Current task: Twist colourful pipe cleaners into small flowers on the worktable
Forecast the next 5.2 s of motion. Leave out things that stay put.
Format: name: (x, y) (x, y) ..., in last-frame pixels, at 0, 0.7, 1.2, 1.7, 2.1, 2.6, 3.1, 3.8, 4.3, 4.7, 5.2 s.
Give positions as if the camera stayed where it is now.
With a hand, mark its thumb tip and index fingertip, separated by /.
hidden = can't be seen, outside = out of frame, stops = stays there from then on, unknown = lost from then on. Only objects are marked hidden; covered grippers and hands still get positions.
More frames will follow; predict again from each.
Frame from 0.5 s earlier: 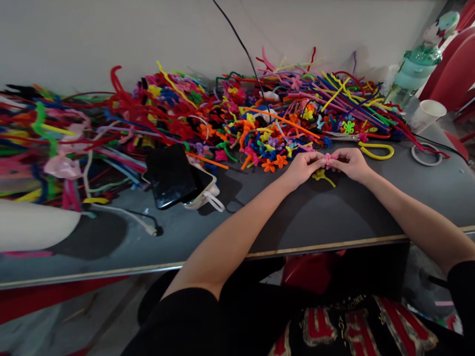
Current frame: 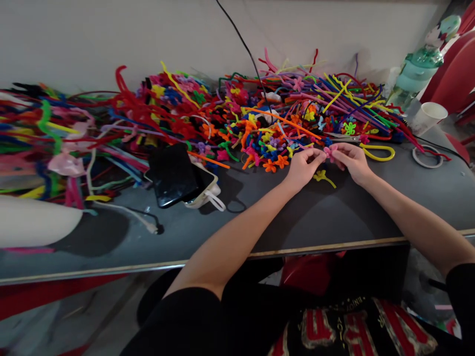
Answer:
pink pipe cleaner flower: (329, 152) (328, 154) (329, 154) (328, 155) (330, 155) (325, 166) (329, 161) (329, 159) (330, 162) (329, 152) (327, 151)
left hand: (328, 153)/(325, 159) (328, 153)/(327, 154) (327, 158)/(329, 158) (324, 153)/(325, 154) (328, 157)/(328, 155) (327, 163)/(323, 167) (330, 161)/(325, 162) (324, 160)/(323, 163) (328, 157)/(325, 165) (330, 155)/(323, 150) (324, 149)/(321, 154)
right hand: (332, 150)/(329, 151) (328, 155)/(328, 155) (327, 154)/(326, 153) (325, 156)/(326, 157) (328, 154)/(326, 161) (322, 166)/(324, 171) (322, 164)/(328, 171) (326, 160)/(329, 167) (324, 162)/(326, 167) (330, 152)/(325, 160) (329, 153)/(325, 152)

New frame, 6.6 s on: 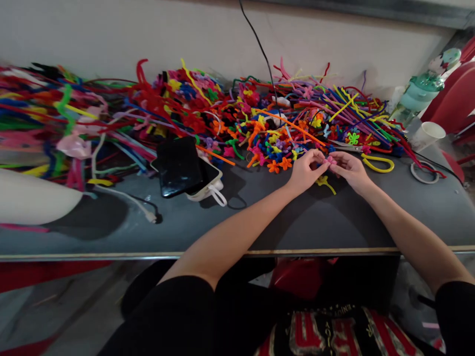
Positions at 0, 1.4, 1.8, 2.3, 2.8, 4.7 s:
white paper roll: (36, 198) (36, 198) (36, 198) (36, 198) (36, 198) (284, 168)
left hand: (329, 164)/(324, 163) (329, 169)/(333, 165) (320, 165)/(324, 159) (326, 165)/(328, 155) (331, 168)/(330, 156) (288, 168)/(272, 145)
right hand: (329, 166)/(329, 158) (333, 159)/(330, 154) (335, 157)/(335, 145) (333, 160)/(331, 151) (331, 162)/(330, 162) (327, 169)/(325, 153)

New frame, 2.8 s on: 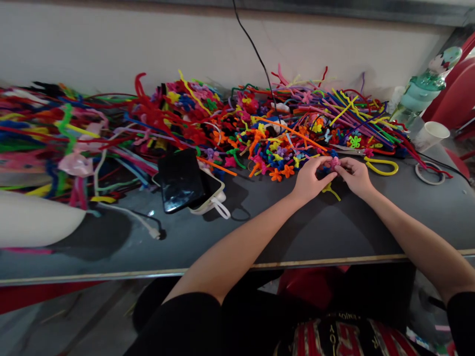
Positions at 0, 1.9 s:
white paper roll: (37, 220) (286, 176)
left hand: (335, 173)/(333, 161) (292, 177)/(274, 153)

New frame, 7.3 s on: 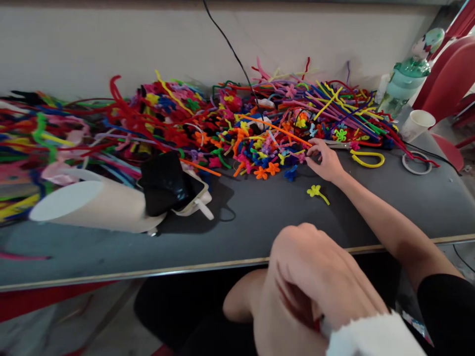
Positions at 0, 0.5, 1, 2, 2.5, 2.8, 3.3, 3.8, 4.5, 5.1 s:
yellow pipe cleaner flower with stem: (316, 192) (316, 192) (316, 192) (316, 192) (316, 192) (316, 192) (316, 192) (326, 176) hidden hidden
long pink pipe cleaner: hidden hidden hidden hidden hidden hidden (307, 46) (334, 148) (344, 162) (343, 167)
right hand: (306, 160)/(306, 144) (307, 160)/(305, 144) (316, 146)/(312, 132) unknown

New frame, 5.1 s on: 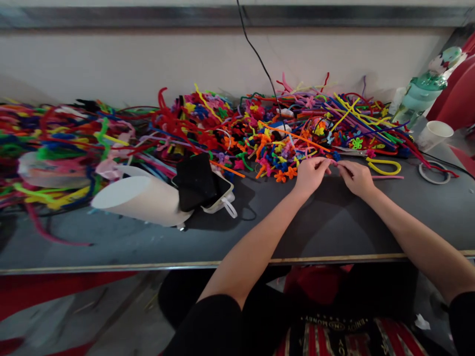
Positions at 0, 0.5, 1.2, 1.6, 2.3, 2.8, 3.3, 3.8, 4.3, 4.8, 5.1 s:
long pink pipe cleaner: (360, 173) (364, 174) (364, 179) (363, 182) (365, 180) (368, 182) (365, 181) (367, 179) (365, 177) (365, 178) (364, 182)
left hand: (329, 159)/(333, 166) (328, 166)/(330, 168) (336, 172)/(343, 166) (333, 170)/(338, 167) (326, 163)/(337, 157) (336, 177)/(341, 176) (332, 175)/(339, 170) (333, 172)/(328, 177) (335, 170)/(337, 169) (335, 171)/(330, 176) (330, 165)/(329, 176)
right hand: (339, 167)/(333, 168) (341, 165)/(338, 165) (340, 169)/(339, 178) (337, 174)/(334, 183) (338, 167)/(337, 172) (340, 181)/(339, 183) (337, 179)/(336, 180) (338, 175)/(335, 177) (337, 169)/(336, 174) (335, 174)/(336, 178) (333, 173)/(334, 178)

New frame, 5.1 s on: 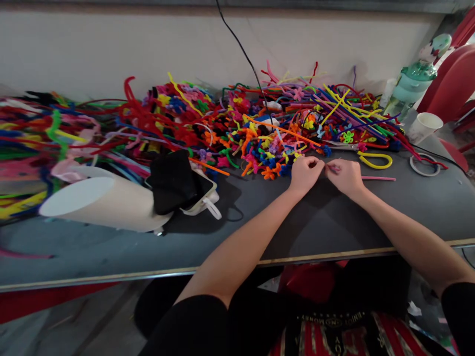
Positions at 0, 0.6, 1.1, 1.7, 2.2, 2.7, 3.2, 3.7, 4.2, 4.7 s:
long pink pipe cleaner: (356, 177) (356, 177) (356, 177) (365, 172) (362, 172) (358, 171) (358, 173) (357, 171) (357, 175) (359, 171)
left hand: (322, 160)/(320, 172) (332, 165)/(330, 164) (330, 158)/(327, 164) (332, 164)/(331, 173) (329, 170)/(325, 170) (326, 159)/(328, 155) (325, 162)/(328, 158) (326, 159)/(327, 158) (320, 158)/(321, 161) (320, 158)/(320, 161)
right hand: (325, 169)/(326, 173) (331, 166)/(334, 171) (327, 164)/(331, 170) (343, 150)/(340, 155) (336, 156)/(335, 159) (330, 163)/(329, 165) (330, 165)/(327, 167) (328, 163)/(326, 167) (329, 164)/(324, 158) (333, 164)/(323, 162)

